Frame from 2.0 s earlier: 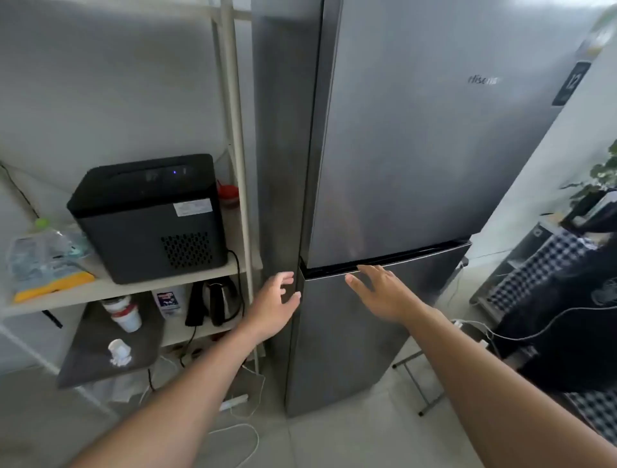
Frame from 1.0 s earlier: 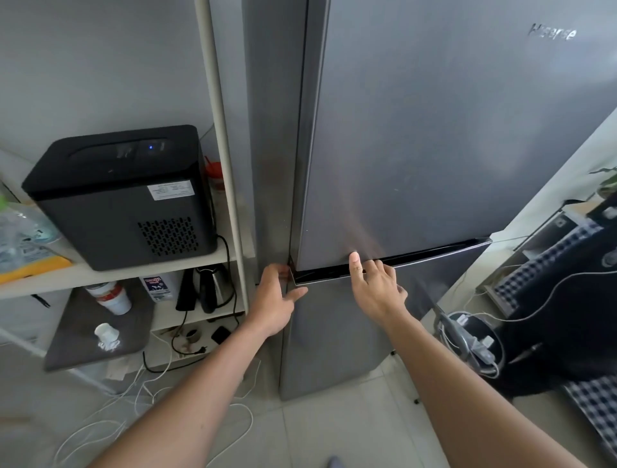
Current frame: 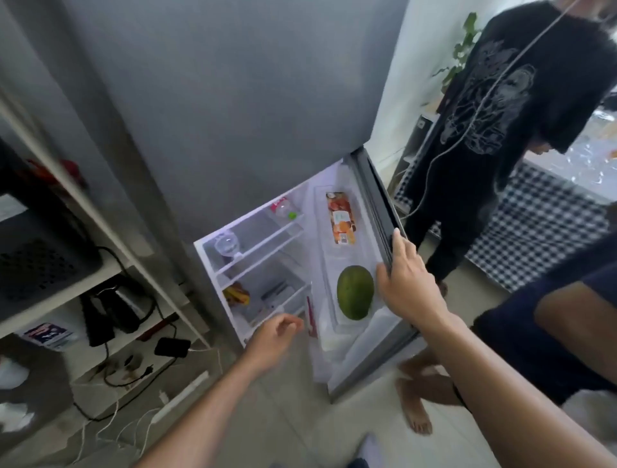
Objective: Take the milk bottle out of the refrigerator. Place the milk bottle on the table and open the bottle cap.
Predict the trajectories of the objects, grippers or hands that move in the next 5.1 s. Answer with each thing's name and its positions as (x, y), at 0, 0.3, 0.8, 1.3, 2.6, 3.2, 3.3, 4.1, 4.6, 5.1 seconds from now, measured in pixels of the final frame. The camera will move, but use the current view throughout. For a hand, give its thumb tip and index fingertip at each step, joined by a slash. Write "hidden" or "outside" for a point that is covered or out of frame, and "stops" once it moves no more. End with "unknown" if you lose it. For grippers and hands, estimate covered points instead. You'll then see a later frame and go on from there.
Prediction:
grey lower refrigerator door: (362, 280) (377, 275) (385, 265) (380, 267) (328, 287) (301, 275) (299, 258) stops
white plastic milk bottle: hidden hidden hidden (346, 319) (220, 335) (166, 343) (163, 344) (169, 320) (141, 338) outside
blue bottle cap: hidden hidden hidden (329, 299) (209, 283) (147, 288) (143, 287) (139, 274) (89, 306) outside
left hand: (294, 324)/(302, 326) (338, 325)/(342, 322) (383, 328)/(377, 326) (342, 324)/(342, 324) (193, 296)/(198, 329) (124, 303)/(133, 341) (121, 302)/(128, 341) (108, 289)/(136, 308) (57, 328)/(90, 331) outside
right hand: (382, 258)/(398, 228) (414, 253)/(420, 225) (424, 252)/(429, 223) (419, 252)/(425, 225) (305, 260)/(342, 229) (244, 282)/(258, 244) (240, 294)/(248, 260) (185, 351)/(184, 292) (168, 359)/(151, 310) outside/(78, 446)

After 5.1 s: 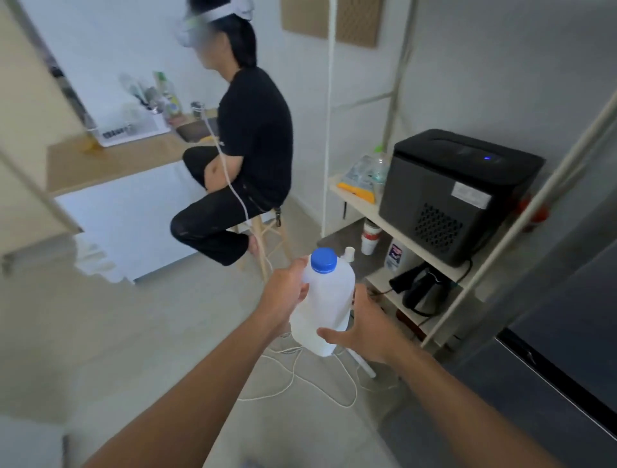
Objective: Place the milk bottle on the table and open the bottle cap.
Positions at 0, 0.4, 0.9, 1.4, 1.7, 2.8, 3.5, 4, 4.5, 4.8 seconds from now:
white plastic milk bottle: (323, 304) (212, 309) (39, 341) outside outside outside hidden hidden hidden hidden
blue bottle cap: (323, 260) (203, 263) (13, 299) outside outside hidden hidden hidden hidden hidden
left hand: (307, 261)/(309, 282) (178, 270)/(200, 279) outside outside outside unknown
right hand: (321, 333)/(344, 290) (214, 340)/(234, 291) (58, 368)/(74, 313) outside outside unknown

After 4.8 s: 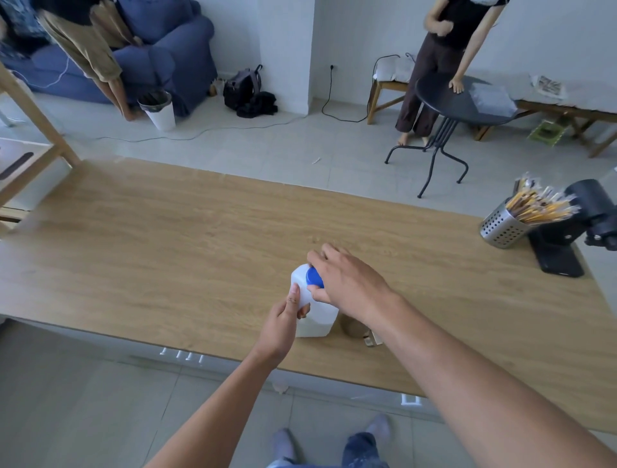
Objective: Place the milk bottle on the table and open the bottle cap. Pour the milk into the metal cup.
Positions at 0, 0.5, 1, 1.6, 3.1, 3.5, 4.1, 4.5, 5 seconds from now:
white plastic milk bottle: (314, 305) (320, 301) (321, 300) (322, 298) (277, 333) (288, 331) (292, 328) (291, 324) (289, 320)
blue bottle cap: (316, 277) (329, 267) (404, 301) (388, 332) (393, 334) stops
left hand: (295, 285)/(301, 314) (297, 279)/(301, 310) (296, 281)/(299, 317) (296, 285)/(309, 313) (300, 298)/(275, 313) (320, 299)/(295, 315) (332, 296)/(306, 313) (335, 294)/(309, 312) (335, 290)/(316, 308)
right hand: (313, 281)/(317, 266) (335, 274)/(318, 259) (398, 305)/(405, 297) (386, 330)/(395, 323) (347, 321)/(360, 311) (349, 324)/(361, 319) stops

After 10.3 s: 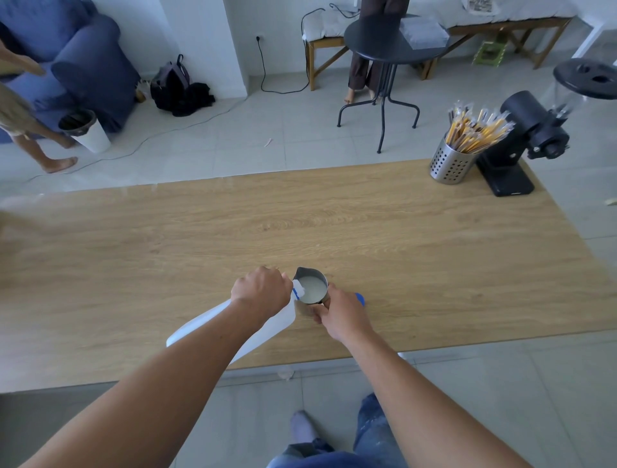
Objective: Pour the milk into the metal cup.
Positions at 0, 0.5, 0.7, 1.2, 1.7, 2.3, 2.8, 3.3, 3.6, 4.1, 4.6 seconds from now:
white plastic milk bottle: (239, 320) (239, 319) (238, 320) (238, 319) (238, 318) (238, 319) (239, 321) (242, 324) (248, 328) (253, 299) (250, 299)
left hand: (275, 275)/(271, 293) (274, 277)/(273, 293) (273, 277)/(271, 292) (277, 273)/(272, 289) (274, 276)/(269, 286) (273, 278)/(269, 288) (272, 279)/(272, 291) (272, 279)/(274, 296) (276, 276)/(266, 304) (232, 265)/(224, 296) (227, 284)/(223, 319)
right hand: (314, 305)/(319, 300) (313, 305)/(320, 297) (313, 304)/(319, 298) (314, 305)/(318, 298) (315, 305)/(319, 297) (312, 306)/(319, 298) (312, 305)/(318, 299) (310, 303)/(319, 298) (311, 304)/(319, 299) (337, 298)/(339, 311) (351, 313)/(352, 299)

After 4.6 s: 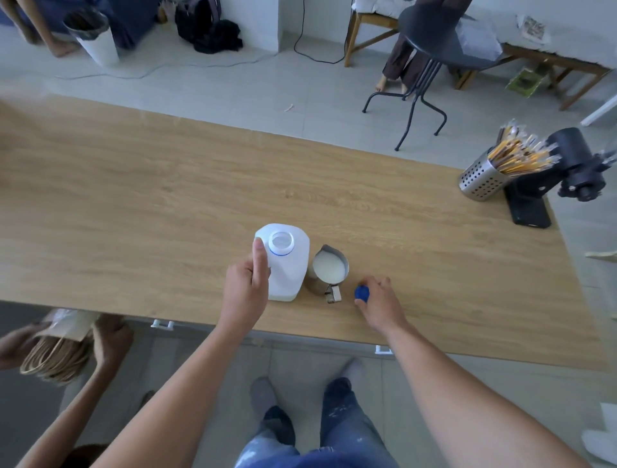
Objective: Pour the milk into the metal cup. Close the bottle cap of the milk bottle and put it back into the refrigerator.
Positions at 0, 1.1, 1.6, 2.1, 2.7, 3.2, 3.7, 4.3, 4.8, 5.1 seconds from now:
white plastic milk bottle: (281, 264) (276, 282) (274, 280) (279, 280) (277, 276) (282, 295) (327, 381) outside outside outside
blue bottle cap: (362, 293) (277, 252) (272, 246) (276, 249) (280, 251) (286, 268) (334, 348) outside outside outside
left hand: (262, 243)/(250, 278) (258, 242)/(248, 274) (248, 240)/(238, 274) (109, 231)/(130, 224) (254, 240)/(245, 280) (259, 259)/(252, 297) (307, 334)/(313, 354) (427, 436)/outside outside outside
right hand: (358, 300)/(362, 287) (288, 258)/(266, 240) (258, 245)/(300, 252) (263, 229)/(294, 252) (258, 260)/(284, 226) (266, 276)/(283, 240) (318, 369)/(337, 309) outside/(455, 427) outside outside

